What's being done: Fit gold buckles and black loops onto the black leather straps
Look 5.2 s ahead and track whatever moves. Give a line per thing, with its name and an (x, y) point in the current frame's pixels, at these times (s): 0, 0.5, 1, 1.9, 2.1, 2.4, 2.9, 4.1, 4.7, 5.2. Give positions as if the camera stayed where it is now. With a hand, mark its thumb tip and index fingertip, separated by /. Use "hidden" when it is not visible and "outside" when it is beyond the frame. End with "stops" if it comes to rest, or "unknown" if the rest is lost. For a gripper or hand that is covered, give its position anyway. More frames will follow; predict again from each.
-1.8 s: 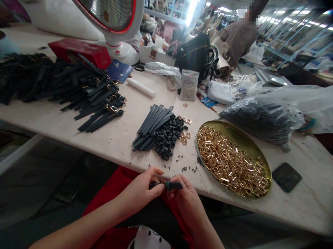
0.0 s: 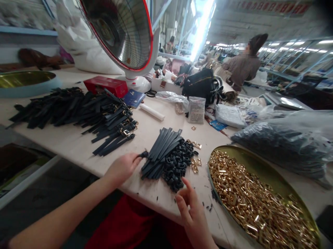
black leather strap with gold buckle: (140, 156) (119, 146) stops
black leather strap: hidden (157, 149) (180, 215) (157, 222) (160, 203) (162, 205) outside (172, 201) (173, 217) (173, 215)
left hand: (141, 160)/(140, 163) (162, 147)/(159, 149) (169, 218)/(168, 226) (167, 196)/(171, 194) (162, 183)/(164, 182) (159, 197)/(159, 191) (178, 241)/(184, 232) (175, 207)/(175, 212) (176, 224)/(172, 235) (175, 219)/(170, 234)
right hand: (178, 200)/(181, 182) (181, 196)/(177, 190) (197, 198)/(194, 194) (199, 187)/(197, 188) (183, 219)/(178, 216) (189, 232)/(188, 238) (198, 222)/(198, 212) (195, 182)/(196, 183) (192, 209)/(193, 207) (190, 209)/(190, 208)

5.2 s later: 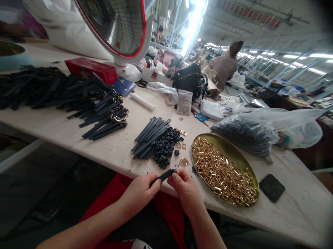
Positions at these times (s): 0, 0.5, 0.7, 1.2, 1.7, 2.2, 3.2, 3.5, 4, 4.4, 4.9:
black leather strap: (161, 179) (163, 186) (166, 184) (163, 167) (158, 161) (162, 184) (158, 175) (159, 182) (162, 184) (163, 191) (165, 204)
small black loop: (173, 172) (172, 183) (167, 184) hidden hidden hidden hidden hidden hidden hidden hidden
gold buckle: (184, 146) (184, 146) (184, 146) (184, 145) (175, 152) (173, 159) (169, 177) (167, 177) (163, 183) (161, 192) (161, 201)
left hand: (162, 181)/(158, 192) (161, 188)/(157, 198) (164, 186)/(162, 192) (163, 167)/(163, 176) (164, 163)/(163, 163) (165, 189)/(165, 193) (161, 180)/(162, 185) (162, 185)/(165, 191) (164, 188)/(162, 192) (165, 194)/(161, 201) (165, 208)/(162, 216)
right hand: (174, 174)/(174, 175) (171, 185)/(173, 183) (164, 188)/(167, 184) (187, 148)/(185, 147) (178, 153)/(175, 155) (168, 182)/(167, 188) (171, 179)/(171, 175) (170, 175)/(169, 175) (166, 185)/(165, 186) (171, 189)/(167, 195) (173, 205)/(168, 208)

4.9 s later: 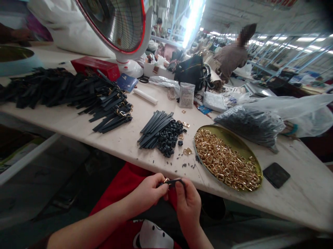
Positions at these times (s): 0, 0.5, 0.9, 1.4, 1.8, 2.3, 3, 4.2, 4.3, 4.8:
black leather strap: (170, 183) (167, 174) (164, 159) (163, 160) (162, 163) (160, 163) (163, 162) (163, 182) (162, 185) (165, 188)
small black loop: (180, 143) (180, 143) (180, 143) (180, 143) (179, 144) (176, 145) (170, 159) (163, 181) (162, 184) (165, 188)
gold buckle: (166, 181) (168, 172) hidden hidden hidden hidden hidden (167, 181) (167, 184) (177, 180)
left hand: (170, 186)/(168, 193) (171, 178)/(168, 175) (167, 158)/(165, 164) (166, 158)/(163, 165) (166, 162)/(162, 169) (161, 163)/(159, 170) (165, 161)/(164, 170) (165, 183)/(162, 179) (166, 186)/(162, 184) (166, 194)/(168, 191)
right hand: (178, 184)/(173, 186) (172, 174)/(169, 179) (187, 136)/(185, 137) (187, 142)/(184, 142) (181, 146)/(179, 142) (179, 146)/(176, 146) (171, 156)/(172, 159) (168, 187)/(166, 183) (168, 187)/(169, 186) (170, 181)/(169, 183)

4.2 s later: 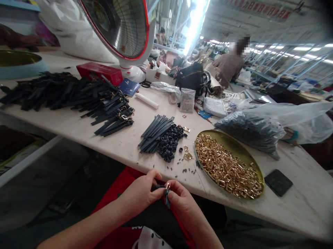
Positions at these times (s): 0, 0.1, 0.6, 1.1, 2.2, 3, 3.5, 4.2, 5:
black leather strap: (163, 188) (163, 191) (165, 194) (166, 190) (165, 197) (117, 130) stops
black leather strap: hidden hidden hidden hidden hidden hidden (168, 154) (154, 172) (169, 161)
small black loop: (163, 187) (162, 190) (165, 194) (165, 188) (165, 197) hidden hidden hidden hidden
small black loop: (181, 150) (181, 150) (181, 150) (181, 150) (181, 150) (181, 150) (181, 150) (181, 150) (177, 159)
gold buckle: (168, 187) (167, 190) (177, 186) (177, 186) (176, 196) hidden hidden hidden hidden
left hand: (165, 190)/(162, 185) (166, 192)/(162, 191) (166, 201)/(168, 198) (166, 191)/(166, 191) (166, 201)/(162, 210) (145, 130)/(146, 131) (157, 154)/(152, 158) (165, 162)/(165, 168) (168, 161)/(170, 169)
right hand: (168, 193)/(166, 189) (168, 193)/(169, 193) (170, 188)/(169, 189) (168, 186)/(168, 186) (171, 196)/(164, 187) (168, 165)/(166, 160) (183, 153)/(177, 152) (178, 164)/(176, 164) (178, 158)/(178, 160)

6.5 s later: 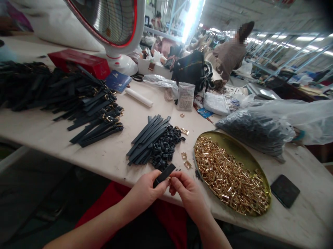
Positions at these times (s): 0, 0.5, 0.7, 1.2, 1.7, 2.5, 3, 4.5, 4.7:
black leather strap: (162, 177) (157, 188) (158, 198) (152, 195) (155, 195) (162, 214) (164, 204) (166, 179) (165, 199)
small black loop: hidden hidden hidden hidden hidden hidden hidden (173, 171) (173, 188)
gold buckle: (170, 181) (167, 190) (166, 190) (165, 189) (169, 191) (160, 204) (160, 200) hidden hidden
left hand: (169, 180)/(168, 184) (166, 189)/(167, 190) (164, 196)/(164, 199) (159, 199)/(158, 202) (159, 200)/(160, 204) (160, 220)/(160, 220) (165, 205)/(159, 212) (168, 176)/(167, 182) (169, 194)/(168, 200)
right hand: (173, 178)/(169, 178) (166, 196)/(163, 186) (168, 195)/(162, 191) (168, 194)/(171, 181) (170, 195)/(169, 188) (162, 210)/(163, 204) (170, 195)/(167, 203) (178, 170)/(175, 173) (175, 185)/(173, 187)

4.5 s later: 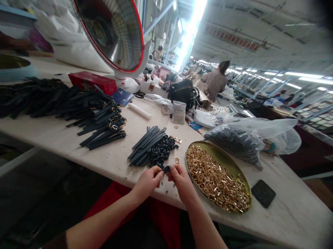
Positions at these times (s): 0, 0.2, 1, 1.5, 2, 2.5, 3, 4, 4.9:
black leather strap: (162, 172) (162, 182) (157, 197) (157, 200) (157, 209) (153, 228) (151, 215) (105, 142) (105, 142)
small black loop: (168, 169) (167, 181) (158, 192) (160, 192) (159, 205) (155, 228) hidden hidden hidden
gold buckle: hidden hidden (163, 195) (169, 191) (173, 202) hidden hidden hidden hidden
left hand: (164, 172)/(163, 178) (165, 184)/(163, 191) (159, 193)/(155, 193) (157, 197)/(159, 195) (159, 208)/(160, 207) (155, 235)/(160, 229) (150, 221)/(154, 230) (152, 138)/(153, 136) (150, 130)/(148, 133)
right hand: (172, 167)/(169, 171) (169, 177)/(168, 181) (162, 192)/(158, 198) (163, 191)/(167, 191) (163, 203)/(162, 205) (161, 226)/(159, 230) (154, 217)/(147, 215) (173, 137)/(170, 136) (176, 147)/(171, 144)

